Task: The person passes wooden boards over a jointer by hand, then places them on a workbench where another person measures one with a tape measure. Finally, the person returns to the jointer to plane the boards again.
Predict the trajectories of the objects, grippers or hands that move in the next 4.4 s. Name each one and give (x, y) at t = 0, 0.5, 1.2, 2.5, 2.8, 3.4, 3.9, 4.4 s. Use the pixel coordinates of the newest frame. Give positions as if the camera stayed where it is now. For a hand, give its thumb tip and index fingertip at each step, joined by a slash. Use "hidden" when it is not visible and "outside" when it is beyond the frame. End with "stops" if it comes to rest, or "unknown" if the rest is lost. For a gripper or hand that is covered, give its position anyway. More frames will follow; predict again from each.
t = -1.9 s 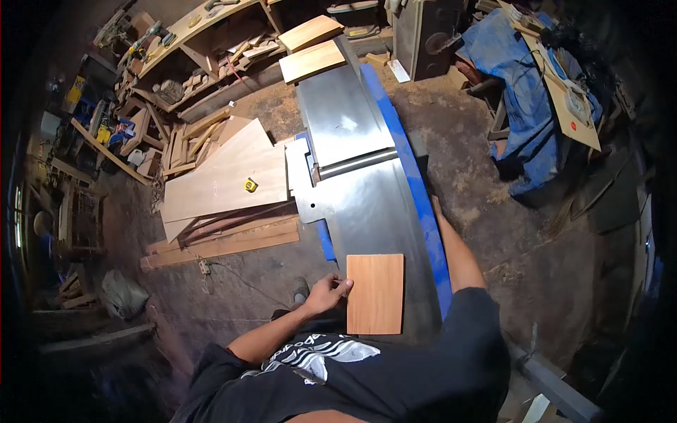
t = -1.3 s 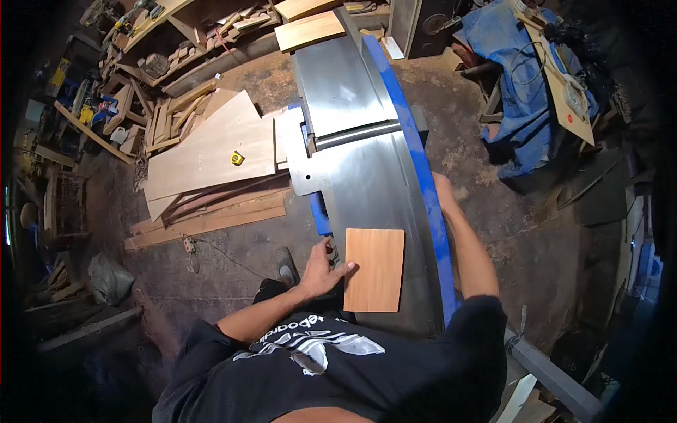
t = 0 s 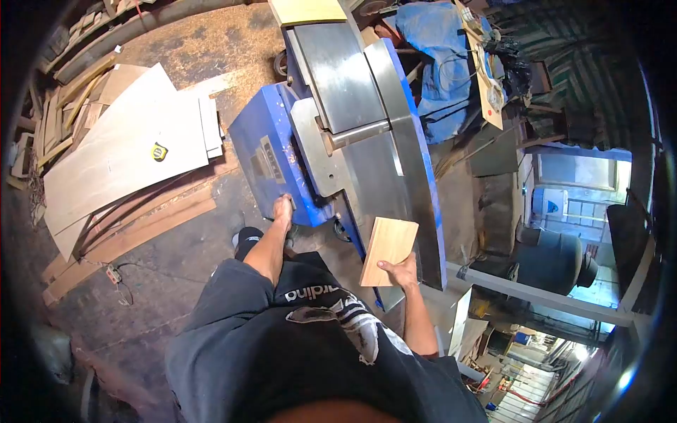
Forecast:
short orange-toned wooden board: (388, 252) (423, 217) (413, 166) (409, 145) (408, 142) (406, 134) (402, 119) (398, 105)
left hand: (288, 194)/(291, 200) (285, 192)/(292, 198) (263, 203)/(254, 205) (230, 223)/(216, 223) (229, 223)/(215, 223) (227, 225)/(212, 224) stops
right hand: (380, 263)/(402, 250) (432, 227)/(444, 227) (419, 170)/(434, 149) (411, 145)/(426, 127) (410, 142)/(425, 124) (408, 133)/(423, 118) (403, 118)/(419, 104) (398, 103)/(415, 90)

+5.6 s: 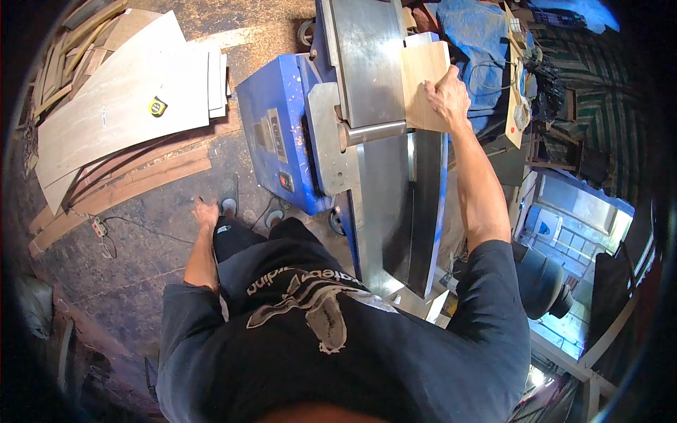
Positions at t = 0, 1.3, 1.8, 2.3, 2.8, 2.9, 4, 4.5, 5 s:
short orange-toned wooden board: (426, 86) (423, 52) outside (369, 0) stops
short light wooden board: hidden outside (170, 36) (293, 51) (440, 224) (434, 224) (430, 199) (430, 183) (429, 167)
left hand: (214, 200)/(197, 196) outside (130, 63)/(136, 65) (215, 19)/(230, 3) (249, 149)/(247, 117) (220, 159)/(215, 131) (231, 152)/(221, 133) (229, 149)/(220, 130) (215, 151)/(205, 135)
right hand: (428, 82)/(450, 75) (430, 46)/(446, 49) outside/(387, 8) (340, 89)/(371, 39) (441, 245)/(451, 243) (436, 244)/(446, 242) (433, 217)/(449, 205) (435, 199)/(453, 183) (435, 182)/(453, 165)

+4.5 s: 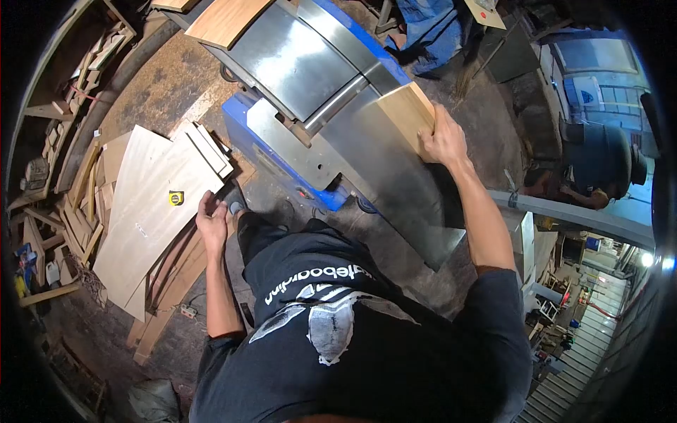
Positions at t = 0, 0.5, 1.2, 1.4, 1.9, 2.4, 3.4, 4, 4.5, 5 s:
short light wooden board: (410, 119) (398, 105) (392, 98) (389, 95) (381, 84) (374, 77) (342, 44) (332, 33) (331, 33) (325, 24)
left hand: (222, 202)/(210, 192) (216, 209)/(204, 201) (215, 210)/(203, 202) (216, 209)/(202, 202) (215, 214)/(201, 206) (216, 218)/(203, 210) (208, 222)/(194, 217) (221, 208)/(208, 201) (303, 202)/(301, 191) (269, 176)/(269, 174)
right hand: (426, 131)/(434, 103) (414, 115)/(421, 87) (405, 106)/(412, 76) (403, 103)/(410, 74) (393, 91)/(400, 64) (385, 83)/(393, 55) (349, 45)/(359, 24) (336, 34)/(347, 12) (330, 32)/(342, 8) (330, 31)/(342, 8)

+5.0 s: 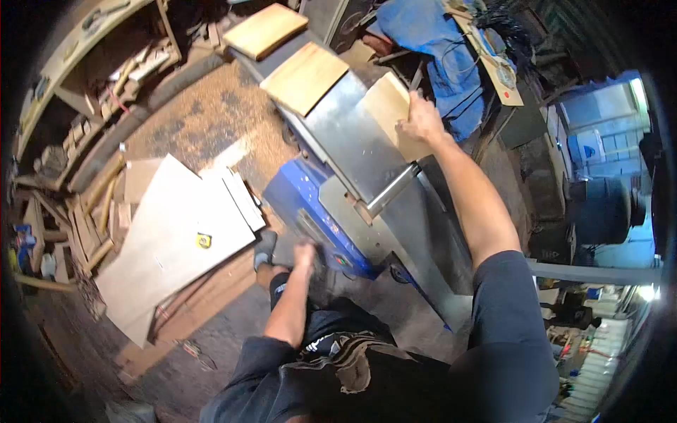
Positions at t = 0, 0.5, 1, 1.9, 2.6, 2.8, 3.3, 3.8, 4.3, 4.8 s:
short orange-toned wooden board: (305, 78) (320, 69) (277, 95) (478, 319) (480, 307) (484, 304) (489, 296) stops
short light wooden board: (397, 114) (398, 138) (423, 362) (456, 314) (461, 308) (464, 307) (469, 302) stops
left hand: (315, 241)/(312, 238) (274, 75)/(276, 84) (221, 97)/(224, 101) (436, 319)/(427, 292) (440, 327)/(459, 305) (443, 324)/(460, 302) (448, 320)/(465, 299) stops
right hand: (401, 122)/(413, 101) (412, 191)/(429, 165) (433, 376)/(434, 372) (464, 318)/(471, 316) (470, 311)/(476, 309) (472, 309)/(478, 306) stops

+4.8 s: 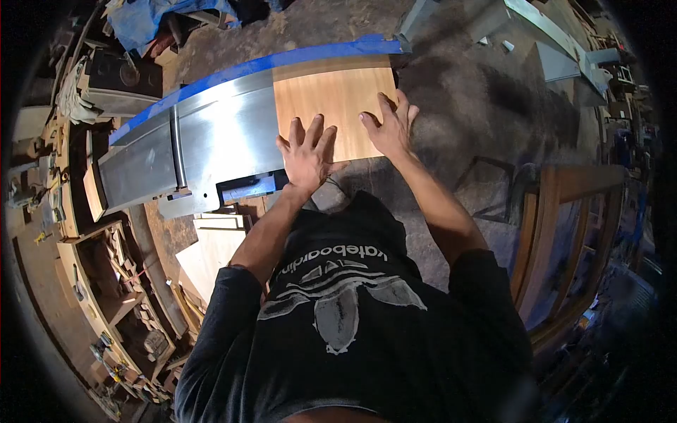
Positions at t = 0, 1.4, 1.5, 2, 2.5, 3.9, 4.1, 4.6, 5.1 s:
short orange-toned wooden board: (306, 114) (310, 120) (309, 119) (310, 122) (309, 122) (304, 131) (306, 123) stops
short light wooden board: (366, 112) (369, 114) (369, 114) (370, 115) (370, 118) (373, 136) (366, 121) (363, 115) (363, 116)
left hand: (345, 164)/(332, 129) (336, 170)/(310, 130) (341, 167)/(317, 131) (327, 171)/(315, 133) (317, 175)/(309, 135) (317, 178)/(309, 145) (324, 172)/(315, 140) (333, 169)/(317, 139) (339, 167)/(314, 136)
right hand: (363, 119)/(382, 98) (371, 129)/(391, 105) (368, 128)/(389, 104) (368, 130)/(388, 105) (375, 162)/(385, 120) (383, 142)/(397, 120) (372, 129)/(387, 110) (370, 120)/(384, 106) (373, 120)/(386, 106)

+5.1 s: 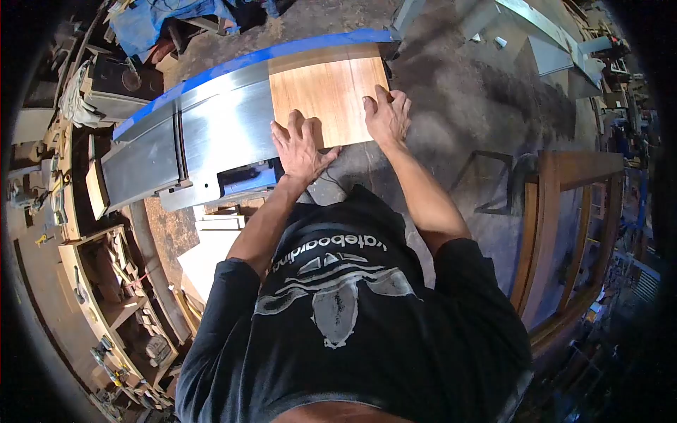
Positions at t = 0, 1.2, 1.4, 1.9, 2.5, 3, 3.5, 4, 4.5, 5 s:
short orange-toned wooden board: (300, 107) (297, 103) (297, 103) (297, 105) (299, 107) (301, 109) (294, 120) (301, 122) (304, 127) (304, 127)
left hand: (337, 150)/(311, 119) (334, 147)/(314, 119) (334, 147)/(316, 119) (338, 146)/(316, 119) (326, 155)/(311, 119) (316, 164)/(285, 131) (311, 167)/(298, 138) (298, 164)/(299, 135) (297, 161)/(300, 134) (315, 164)/(303, 135)
right hand: (367, 103)/(379, 90) (364, 101)/(371, 87) (363, 101)/(368, 88) (364, 102)/(370, 88) (364, 102)/(370, 90) (378, 139)/(389, 106) (364, 144)/(352, 114) stops

